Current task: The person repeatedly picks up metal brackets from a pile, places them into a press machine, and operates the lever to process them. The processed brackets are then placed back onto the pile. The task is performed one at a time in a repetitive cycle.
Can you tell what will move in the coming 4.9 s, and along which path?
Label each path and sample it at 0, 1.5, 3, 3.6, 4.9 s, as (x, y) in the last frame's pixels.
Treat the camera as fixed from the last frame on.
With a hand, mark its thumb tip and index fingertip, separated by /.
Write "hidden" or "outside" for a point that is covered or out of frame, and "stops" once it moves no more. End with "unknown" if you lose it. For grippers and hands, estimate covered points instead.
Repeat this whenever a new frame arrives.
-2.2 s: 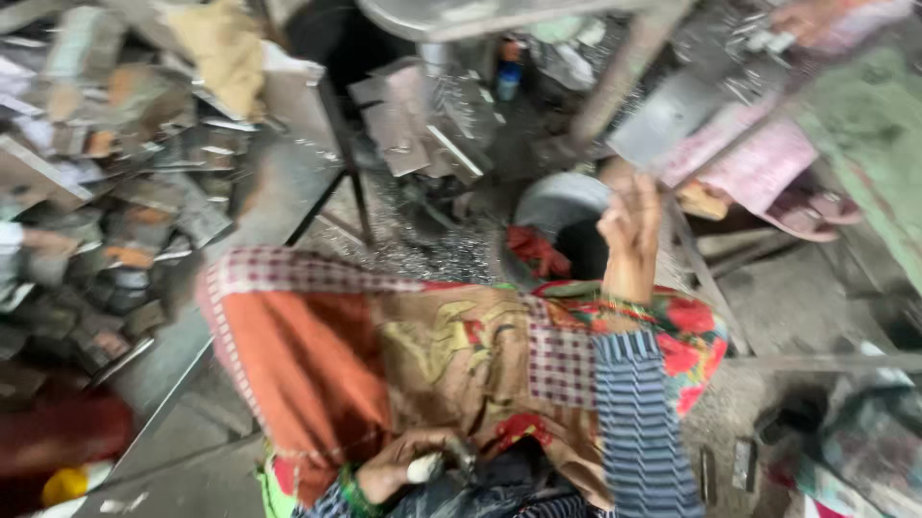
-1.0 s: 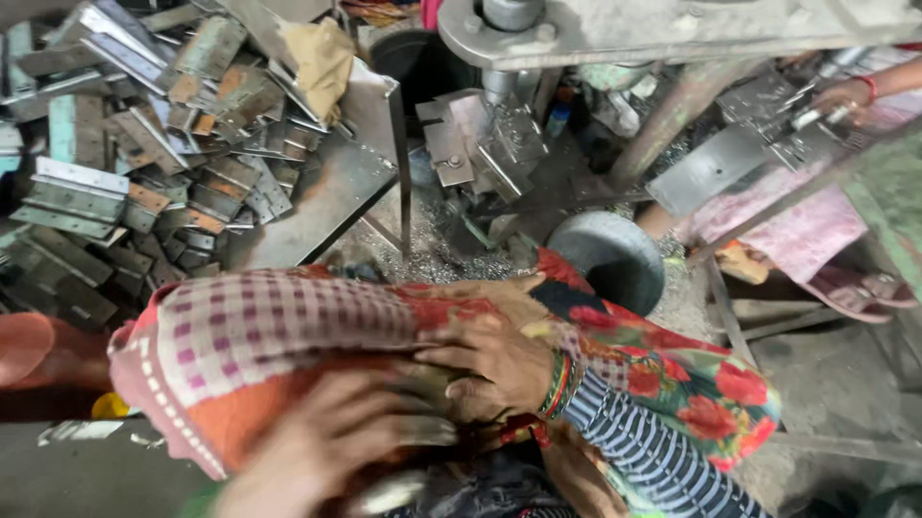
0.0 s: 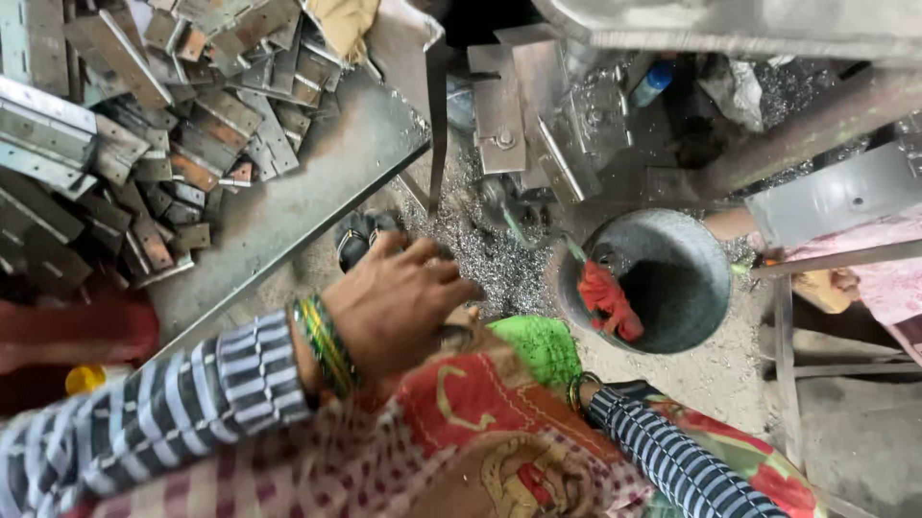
machine lever with red cloth grip: (608, 299) (607, 288) (610, 286) (612, 277) (597, 289)
dark steel hinge: (563, 160) (557, 129) (548, 90) (552, 106) (554, 130)
left hand: (465, 351)/(481, 297) (566, 205)/(547, 148) (554, 145)/(541, 100) (565, 176)/(539, 125) (571, 190)/(545, 137)
right hand: (531, 397)/(529, 383) (607, 311)/(630, 281) (615, 318)/(635, 285) (613, 310)/(635, 268) (595, 315)/(617, 276)

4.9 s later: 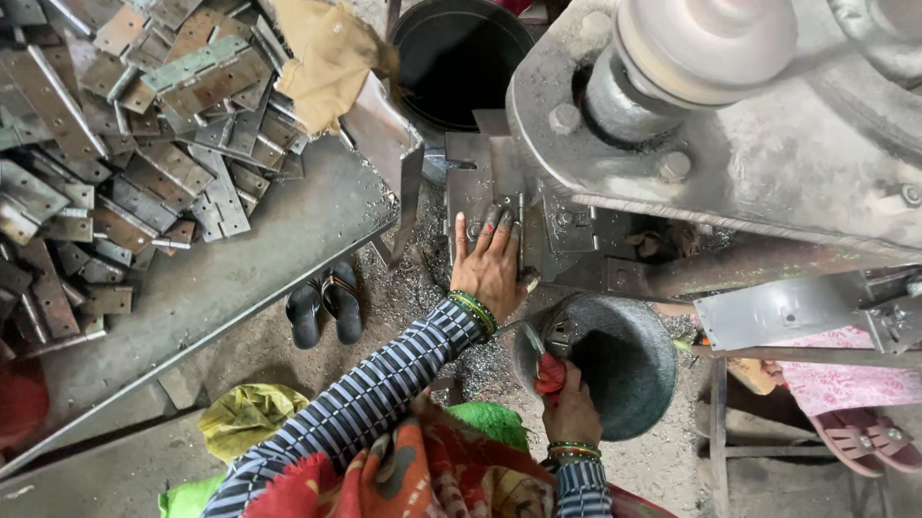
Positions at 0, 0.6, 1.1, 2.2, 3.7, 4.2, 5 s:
machine lever with red cloth grip: (549, 376) (547, 373) (550, 374) (548, 375) (566, 367) (564, 370) (556, 369)
dark steel hinge: (521, 230) (519, 231) (517, 216) (522, 196) (514, 173) (514, 164) hidden
left hand: (533, 280)/(512, 223) (517, 289)/(507, 232) (523, 270)/(510, 221) (523, 243)/(513, 197) (503, 237)/(508, 205) (506, 252)/(513, 229) (255, 215)/(207, 192)
right hand: (545, 394)/(569, 357) (540, 391)/(561, 356) (547, 393)/(567, 356) (542, 395)/(566, 354) (572, 400)/(593, 356) (562, 403)/(582, 359) (552, 392)/(572, 353)

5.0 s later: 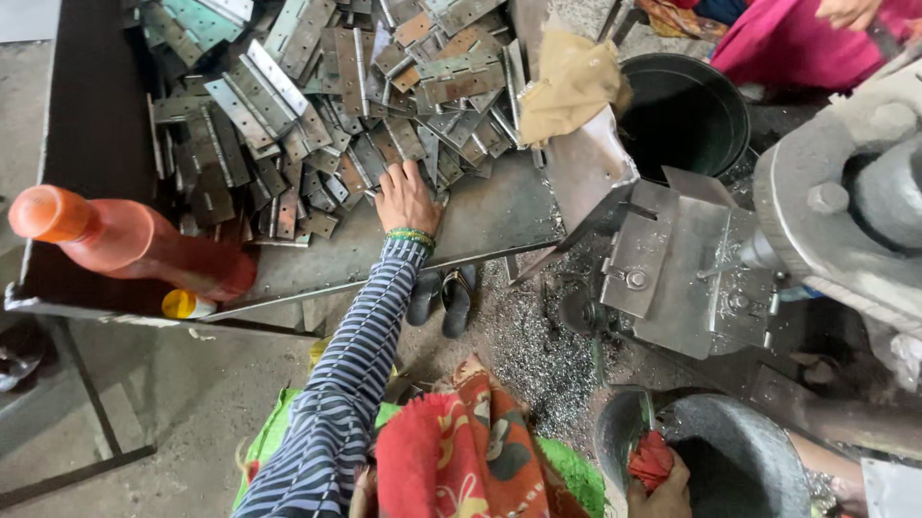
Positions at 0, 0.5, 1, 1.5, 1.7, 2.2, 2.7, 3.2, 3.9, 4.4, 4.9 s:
machine lever with red cloth grip: (651, 460) (645, 459) (648, 466) (655, 469) (667, 469) stops
grey steel hinge: (419, 178) (455, 213) (661, 332) (675, 314) (683, 310) (684, 308) (687, 298) (688, 283) (688, 285) (695, 269) (698, 252)
left hand: (437, 202)/(412, 172) (442, 241)/(433, 225) (640, 365)/(638, 341) (674, 360)/(668, 301) (679, 355)/(675, 299) (678, 359)/(669, 301) (678, 353)/(673, 291) (669, 335)/(673, 283) (661, 329)/(673, 284) (676, 322)/(682, 270) (676, 295)/(686, 251)
right hand: (638, 482)/(676, 452) (631, 479)/(672, 451) (633, 486)/(676, 459) (640, 490)/(679, 469) (663, 505)/(699, 473) (660, 505)/(691, 465) (671, 496)/(706, 464) (656, 499)/(690, 466) (644, 505)/(686, 470) (669, 505)/(689, 468) (662, 506)/(692, 460)

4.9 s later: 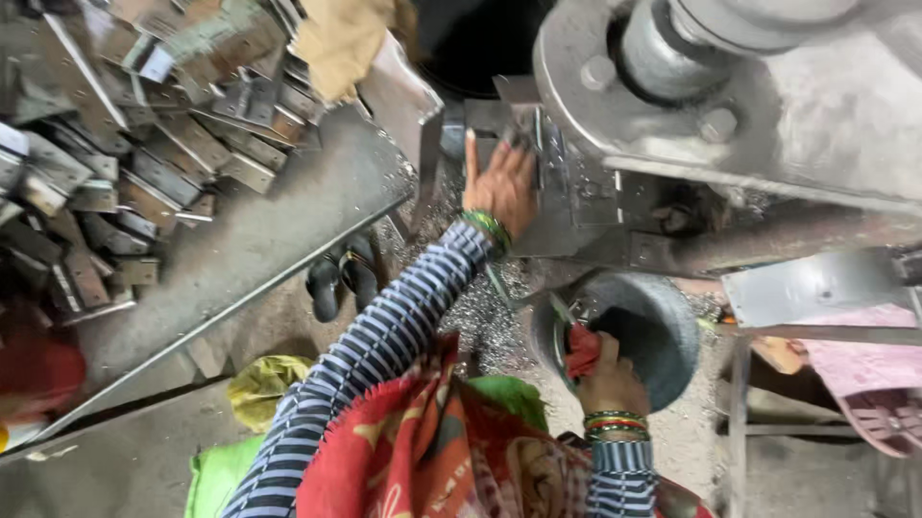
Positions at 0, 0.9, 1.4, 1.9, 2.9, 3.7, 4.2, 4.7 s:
grey steel hinge: (537, 150) (546, 261) (531, 222) (543, 206) (539, 169) (537, 137) (525, 66) hidden
brownish steel hinge: (223, 50) (223, 50) (223, 50) (223, 50) (223, 50) (223, 50) (223, 50) (205, 33)
left hand: (535, 196)/(530, 152) (526, 269)/(545, 258) (564, 282)/(561, 237) (561, 249)/(534, 196) (539, 222)/(530, 174) (529, 180)/(531, 143) (546, 204)/(537, 158) (260, 103)/(241, 38)
right hand: (587, 378)/(597, 330) (580, 365)/(605, 325) (581, 370)/(604, 327) (577, 369)/(593, 334) (593, 367)/(606, 335) (558, 379)/(586, 336) (578, 368)/(599, 323) (575, 379)/(599, 333)

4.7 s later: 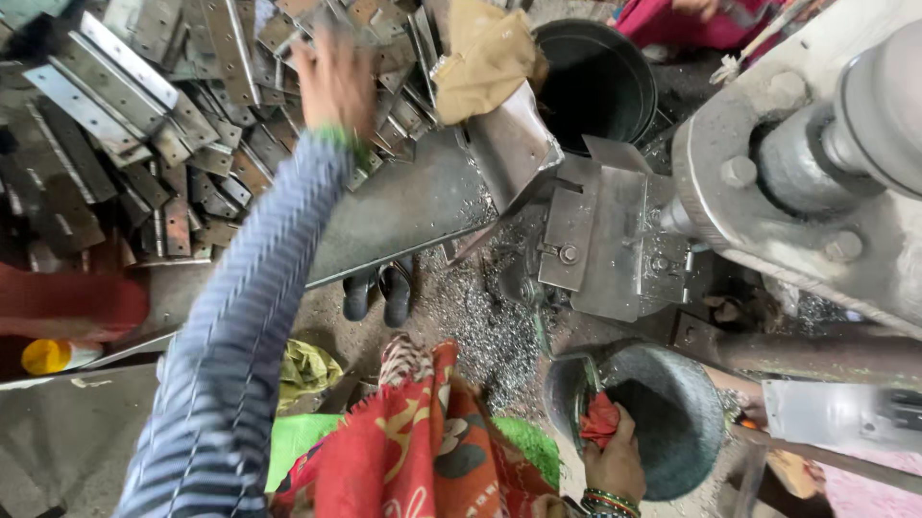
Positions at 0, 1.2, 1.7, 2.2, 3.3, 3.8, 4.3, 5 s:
brownish steel hinge: (353, 46) (586, 276) (615, 279) (610, 257) (619, 213) (621, 209) (613, 334) (607, 279)
left hand: (367, 111)/(369, 53) (564, 294)/(554, 264) (615, 334)/(601, 266) (599, 308)/(599, 253) (590, 251)/(607, 211) (607, 245)/(614, 194) (580, 317)/(606, 317) (601, 329)/(591, 266)

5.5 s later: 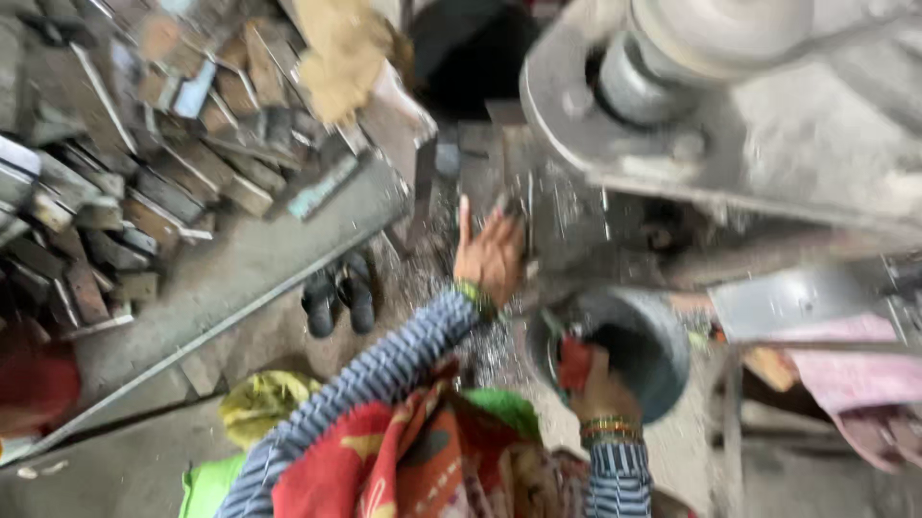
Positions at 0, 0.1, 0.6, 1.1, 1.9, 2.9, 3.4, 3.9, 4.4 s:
brownish steel hinge: (529, 213) (529, 206) (532, 184) (531, 168) (505, 92) hidden hidden hidden hidden
pale teal steel hinge: (323, 186) (323, 186) (323, 186) (323, 186) (323, 186) (319, 209) (529, 223) (544, 227) (539, 225)
left hand: (535, 268)/(520, 219) (538, 256)/(522, 208) (537, 236)/(526, 190) (537, 212)/(520, 167) (517, 229)/(512, 189) (318, 225)/(306, 205) (524, 288)/(551, 258) (529, 281)/(528, 228) (534, 281)/(523, 231)

